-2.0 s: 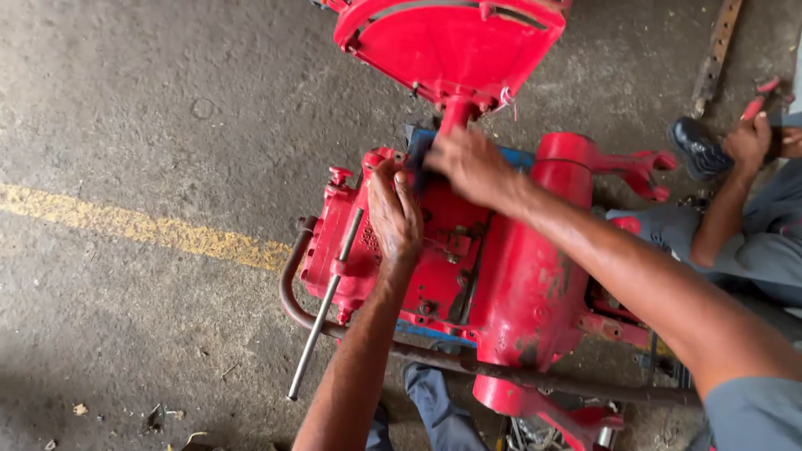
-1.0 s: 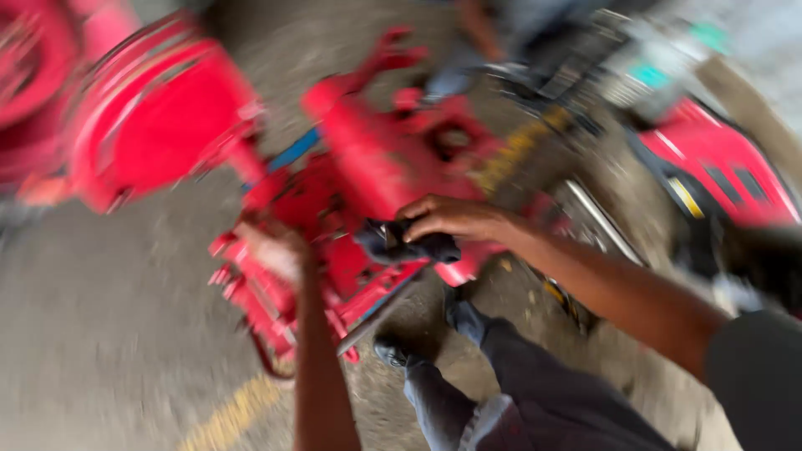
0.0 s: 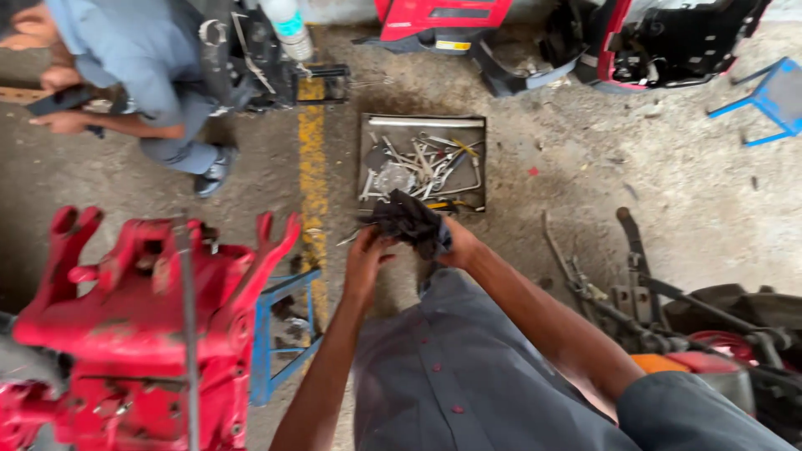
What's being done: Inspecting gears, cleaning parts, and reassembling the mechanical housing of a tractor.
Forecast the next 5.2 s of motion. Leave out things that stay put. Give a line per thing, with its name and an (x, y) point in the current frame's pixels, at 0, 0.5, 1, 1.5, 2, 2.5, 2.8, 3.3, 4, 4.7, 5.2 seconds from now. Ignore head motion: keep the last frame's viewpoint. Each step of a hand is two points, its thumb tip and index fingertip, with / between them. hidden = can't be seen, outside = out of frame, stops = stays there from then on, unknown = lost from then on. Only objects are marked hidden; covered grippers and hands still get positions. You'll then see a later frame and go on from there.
dark cloth rag: (409, 223) (401, 162) (450, 168) (465, 172) (466, 165) (484, 166) stops
clear plastic bag: (392, 180) (392, 180) (392, 180) (392, 180) (366, 169) (379, 133) stops
long steel ring spanner: hidden hidden hidden (397, 116) (397, 116) (397, 116) (397, 116) (401, 139) (398, 136) outside (362, 74)
slim steel wrench: hidden hidden hidden (423, 142) (423, 142) (430, 142) (439, 144) (442, 141) (437, 140) hidden hidden
left hand: (383, 239)/(387, 227) (404, 132)/(398, 126) (443, 149)/(445, 145) (421, 171)/(423, 167) (391, 184)/(386, 180) (433, 180)/(437, 177) (426, 179)/(430, 176) (394, 189)/(392, 185) (391, 192)/(388, 192) (422, 136)/(429, 131) (383, 165)/(389, 167)
right hand: (416, 223)/(401, 221) (412, 129)/(410, 127) (449, 139)/(451, 138) (455, 156)/(462, 151) (455, 157)/(462, 146) (439, 167)/(441, 167) (444, 166)/(443, 170) (444, 159)/(442, 160) (434, 166)/(432, 169) (418, 115)/(412, 120) (398, 119)/(389, 118)

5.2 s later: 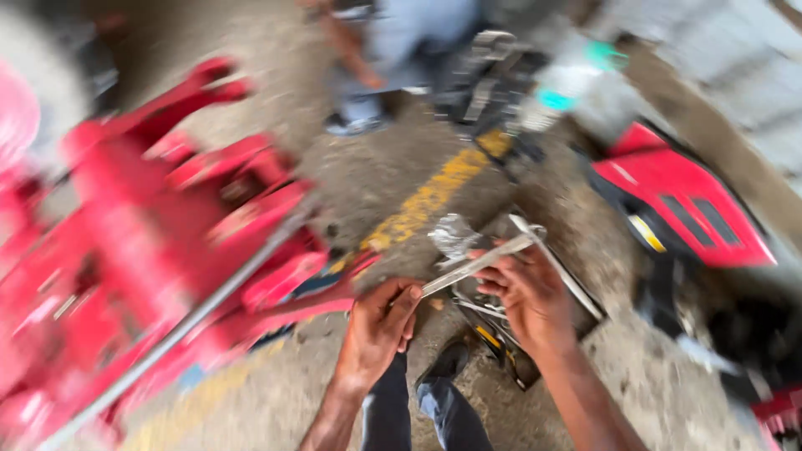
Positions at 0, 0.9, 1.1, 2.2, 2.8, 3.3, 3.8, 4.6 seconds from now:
long steel ring spanner: (474, 266) outside outside outside outside outside outside outside
left hand: (415, 291)/(424, 297) (11, 281)/(8, 270) (25, 260)/(23, 253) (52, 251)/(44, 232) (73, 253)/(48, 226) (81, 252)/(53, 222) (86, 255)/(54, 222) (105, 222)/(52, 238)
right hand: (510, 263)/(501, 243) (95, 249)/(113, 252) (87, 230)/(106, 223) (69, 232)/(97, 220) (70, 238)/(84, 213) (74, 235)/(83, 213) (57, 186)/(74, 168) (56, 193)/(85, 181)

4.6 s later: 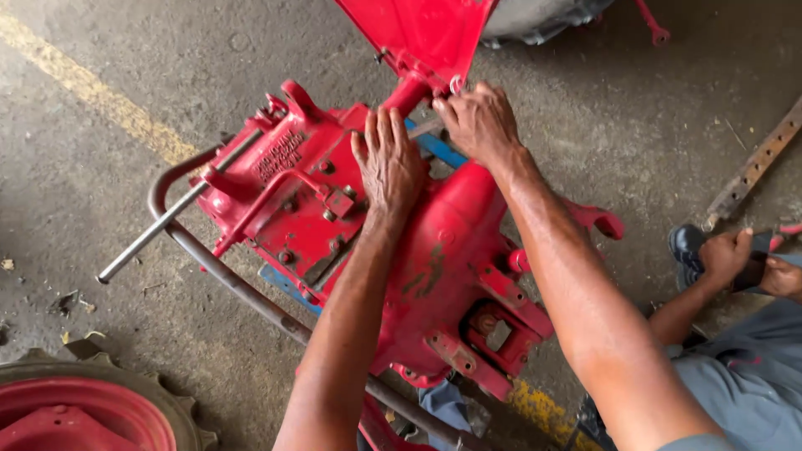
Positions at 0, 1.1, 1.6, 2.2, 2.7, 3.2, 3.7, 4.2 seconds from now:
long steel ring spanner: (429, 127) (442, 135) (432, 138) (422, 158) (435, 156) (399, 141) (353, 149) (351, 153)
left hand: (415, 145)/(390, 108) (410, 148)/(397, 111) (417, 147)/(404, 118) (397, 148)/(391, 148) (388, 147)/(378, 142) (354, 139)/(349, 139) (329, 169)/(316, 169) (337, 172)/(320, 173)
right hand: (436, 104)/(452, 114) (453, 107)/(466, 126) (438, 131)/(449, 132) (427, 153)/(441, 157) (446, 155)/(449, 159) (412, 131)/(425, 134) (355, 143)/(376, 133) (353, 144)/(377, 127)

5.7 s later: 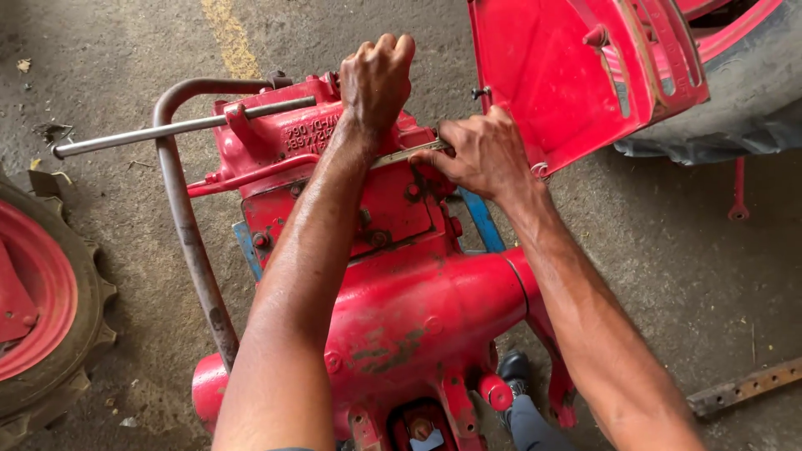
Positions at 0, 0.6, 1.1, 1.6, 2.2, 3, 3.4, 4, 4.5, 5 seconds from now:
long steel ring spanner: (416, 152) (418, 153) (410, 159) (417, 164) (442, 205) (341, 257) (327, 275) (380, 271) (382, 244) (398, 252)
left hand: (395, 54)/(397, 55) (399, 61)/(399, 62) (395, 60)/(397, 62) (397, 61)/(400, 64) (396, 45)/(404, 40) (260, 244)/(255, 249) (279, 237)/(259, 231) (321, 260)/(308, 259) (323, 262)/(310, 258) (334, 261)/(317, 257)
right hand: (413, 159)/(455, 151) (410, 163)/(452, 152) (411, 166)/(452, 155) (422, 169)/(458, 162) (470, 238)/(456, 236) (359, 260)/(367, 270) (346, 296)/(355, 279) (401, 289)/(416, 269) (400, 254)/(415, 226) (420, 264)/(448, 245)

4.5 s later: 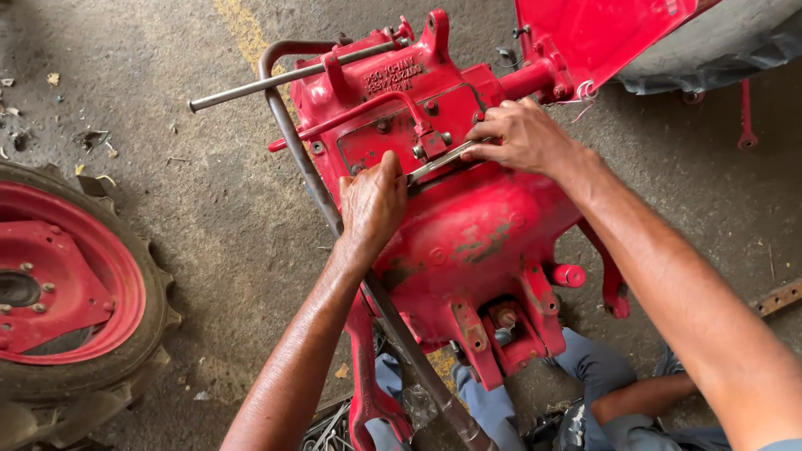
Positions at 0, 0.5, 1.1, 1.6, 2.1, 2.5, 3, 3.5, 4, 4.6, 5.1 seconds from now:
long steel ring spanner: (447, 159) (460, 166) (462, 166) (468, 165) (483, 158) (485, 156) (486, 156) (483, 155) (508, 143) (511, 135) (526, 133)
left hand: (402, 177)/(392, 173) (409, 178)/(394, 176) (407, 177)/(392, 177) (423, 150)/(411, 145) (466, 124)/(464, 119) (466, 124)/(462, 117) (471, 122)/(468, 115) (475, 117)/(469, 113) (479, 128)/(467, 124) (471, 146)/(463, 136) (483, 124)/(467, 128)
right hand: (467, 163)/(473, 143) (483, 171)/(501, 156) (477, 173)/(497, 158) (487, 166)/(503, 156) (492, 162)/(506, 147) (502, 152)/(504, 150) (505, 148)/(506, 146) (480, 161)/(485, 156) (525, 137)/(523, 136) (528, 133)/(537, 131) (543, 141)/(555, 119)

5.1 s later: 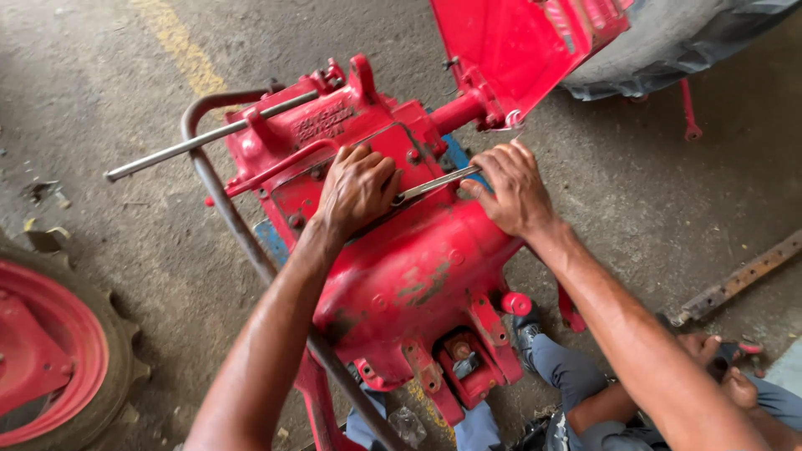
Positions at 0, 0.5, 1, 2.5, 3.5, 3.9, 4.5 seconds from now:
long steel ring spanner: (449, 179) (446, 183) (443, 184) (454, 157) (473, 154) (458, 161) (404, 149)
left hand: (400, 176)/(385, 180) (395, 172)/(382, 180) (394, 172)/(381, 180) (401, 190)/(419, 162) (398, 182)/(403, 142) (400, 181)/(404, 134) (368, 154)/(353, 159)
right hand: (465, 187)/(476, 163) (466, 183)/(475, 172) (469, 178)/(475, 174) (457, 157)/(462, 153) (477, 160)/(505, 156) (465, 160)/(470, 158) (408, 144)/(421, 149)

